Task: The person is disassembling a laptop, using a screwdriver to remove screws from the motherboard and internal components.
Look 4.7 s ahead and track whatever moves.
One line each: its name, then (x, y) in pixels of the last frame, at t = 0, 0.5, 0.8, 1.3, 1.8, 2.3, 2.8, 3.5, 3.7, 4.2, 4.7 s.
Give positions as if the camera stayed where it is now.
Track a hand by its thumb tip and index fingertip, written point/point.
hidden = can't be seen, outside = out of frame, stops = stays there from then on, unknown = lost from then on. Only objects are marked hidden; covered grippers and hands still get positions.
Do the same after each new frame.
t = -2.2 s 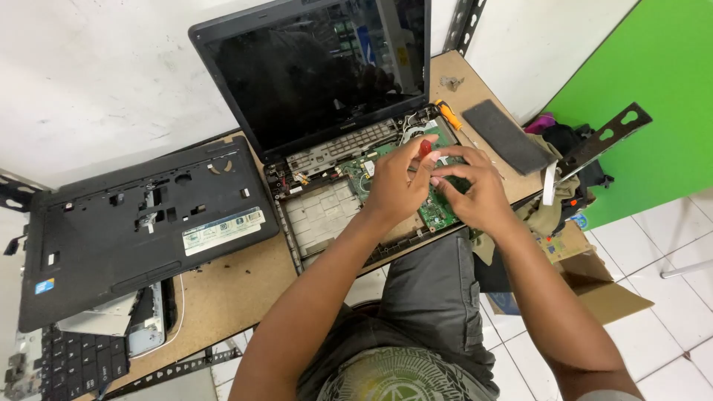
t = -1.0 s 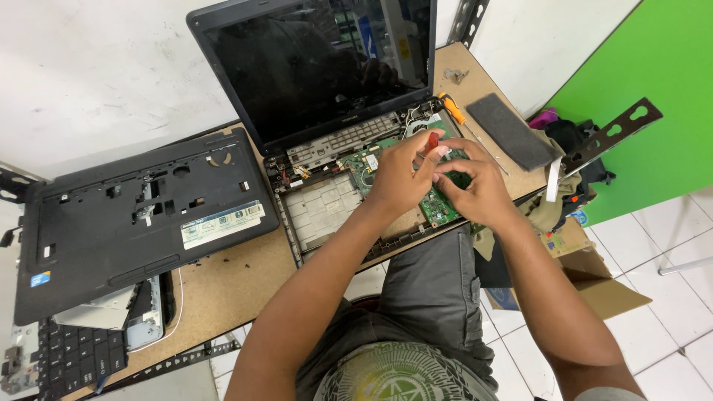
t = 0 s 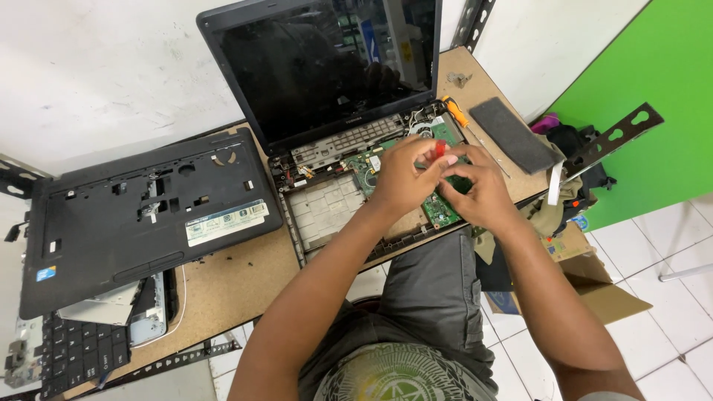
red-handled screwdriver: (439, 149) (450, 154) (448, 152) (450, 153) (447, 156) (447, 155) (449, 152) (446, 155) (447, 158) (452, 158) hidden
left hand: (452, 156)/(447, 146) (457, 164)/(448, 142) (459, 159)/(443, 154) (456, 161)/(453, 155) (460, 156)/(448, 154) (457, 149)/(451, 146) (460, 150)/(452, 149) (461, 151)/(451, 148) (461, 153)/(456, 148) (469, 155)/(461, 152) (454, 155)/(462, 147)

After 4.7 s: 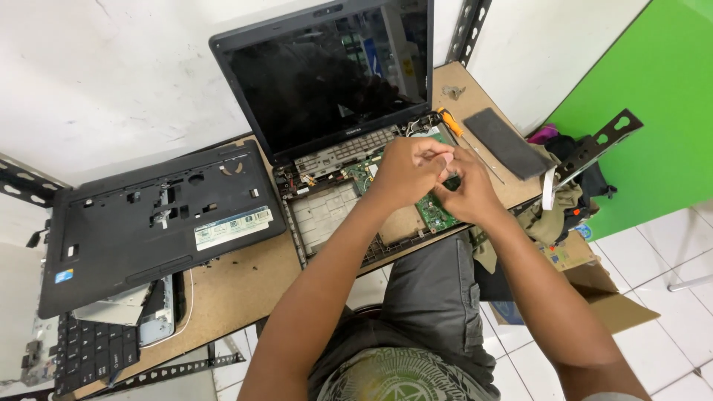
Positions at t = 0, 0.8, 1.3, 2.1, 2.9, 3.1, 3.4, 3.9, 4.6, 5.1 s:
red-handled screwdriver: hidden hidden hidden (442, 163) (445, 163) (436, 169) (420, 174) (421, 180) (429, 182) hidden
left hand: (446, 161)/(453, 154) (449, 157)/(450, 150) (452, 165)/(447, 161) (455, 160)/(450, 154) (446, 176)/(443, 167) (439, 178)/(438, 179) (418, 183)/(418, 185) (422, 186)/(411, 198) (432, 190)/(416, 200) (434, 187)/(418, 194)
right hand: (429, 184)/(441, 183) (427, 182)/(439, 181) (433, 185)/(441, 179) (432, 178)/(438, 180) (443, 166)/(429, 150) (457, 175)/(451, 171) (454, 192)/(448, 171) (450, 189)/(460, 183) (447, 185)/(458, 182) (446, 185)/(452, 184)

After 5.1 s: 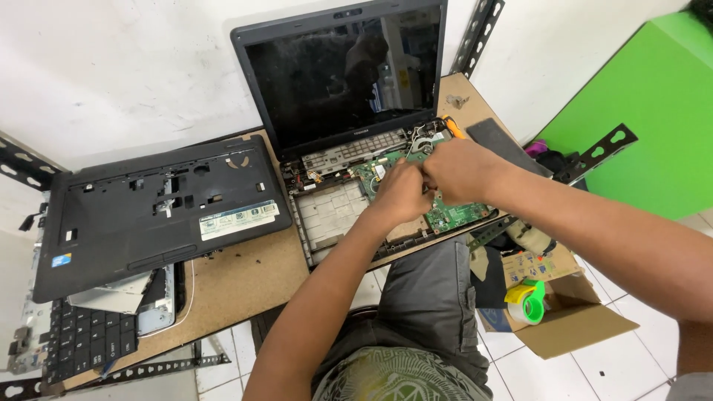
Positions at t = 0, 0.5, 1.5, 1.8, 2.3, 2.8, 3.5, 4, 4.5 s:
red-handled screwdriver: hidden hidden (441, 171) (430, 180) (441, 180) (448, 174) (446, 169) (448, 168) (452, 168)
right hand: (448, 187)/(453, 186) (443, 186)/(439, 189) (444, 174)/(441, 173) (441, 180)/(432, 181) (440, 172)/(431, 169) (440, 180)/(441, 171) (441, 168)/(443, 162) (440, 168)/(447, 162) (437, 166)/(446, 154)

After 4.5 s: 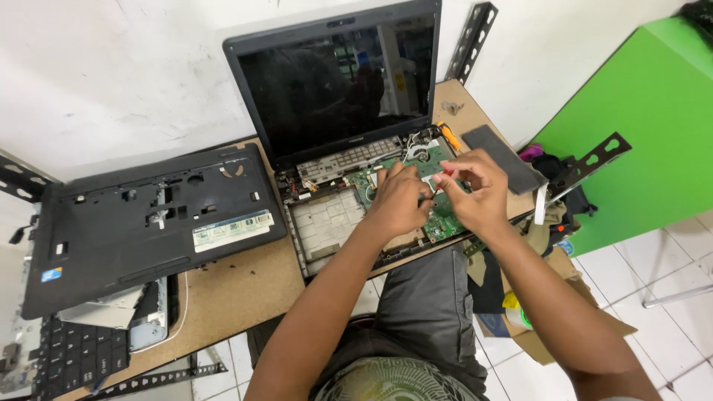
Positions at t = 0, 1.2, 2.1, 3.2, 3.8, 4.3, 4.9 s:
red-handled screwdriver: (450, 176) (451, 177) (448, 176) (420, 164) hidden hidden hidden
black laptop palmrest cover: (157, 227) (157, 227) (157, 227) (157, 227) (149, 225) (140, 214) (95, 193)
left hand: (431, 205)/(426, 203) (433, 202)/(422, 205) (430, 204)/(423, 206) (397, 174)/(383, 193) (257, 277)/(252, 282) (254, 278)/(256, 279) (222, 280)/(226, 268)
right hand: (435, 174)/(444, 162) (439, 178)/(450, 160) (446, 177)/(448, 165) (423, 156)/(436, 143) (256, 258)/(239, 224) (248, 214)/(232, 196) (203, 171)/(202, 165)

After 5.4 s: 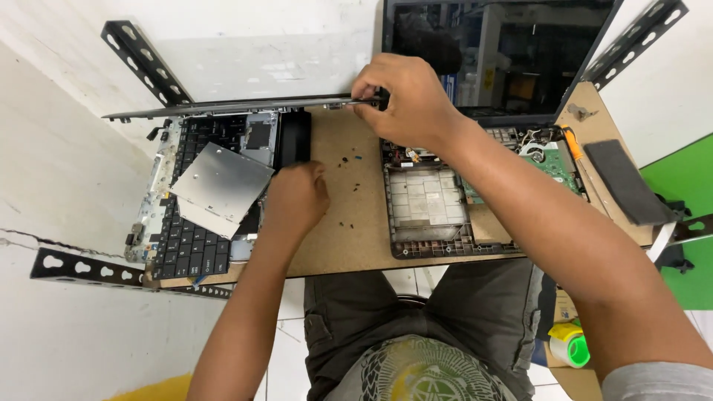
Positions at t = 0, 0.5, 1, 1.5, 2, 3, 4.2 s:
black laptop palmrest cover: (247, 107) (255, 108) (257, 111) (264, 109) (267, 110) (276, 124) (284, 132)
left hand: (310, 184)/(307, 194) (320, 167)/(330, 157) (337, 168)/(334, 171) (320, 166)/(333, 157) (337, 166)/(338, 160) (344, 162)/(341, 164) (366, 236)/(366, 241)
right hand: (350, 108)/(356, 99) (353, 116)/(362, 109) (356, 121)/(365, 113) (358, 122)/(365, 116) (355, 121)/(355, 116) (361, 153)/(360, 140) (369, 172)/(371, 166)

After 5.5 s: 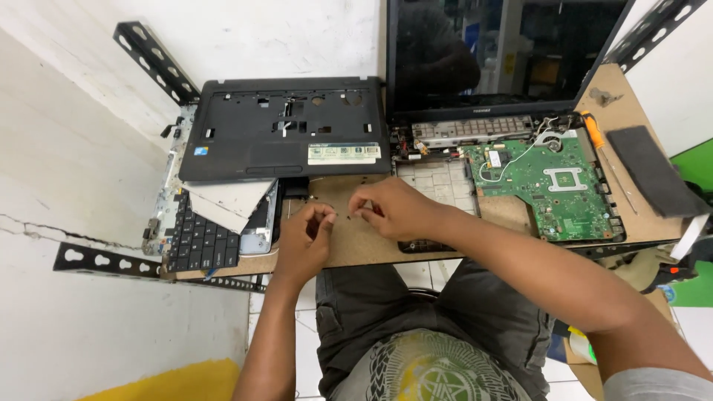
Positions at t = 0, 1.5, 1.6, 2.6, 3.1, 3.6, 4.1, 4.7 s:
small screw: hidden hidden hidden hidden hidden hidden (362, 213) (379, 208)
left hand: (332, 213)/(337, 218) (335, 210)/(336, 212) (330, 211)/(331, 214) (323, 214)/(324, 217) (326, 216)/(326, 218) (331, 214)/(333, 219) (357, 215)/(363, 215) (374, 208)/(379, 213)
right hand: (355, 214)/(356, 215) (388, 215)/(387, 218) (382, 215)/(379, 216) (349, 221)/(353, 217) (348, 218)/(353, 218) (349, 219)/(349, 216) (376, 205)/(378, 210) (406, 198)/(399, 203)

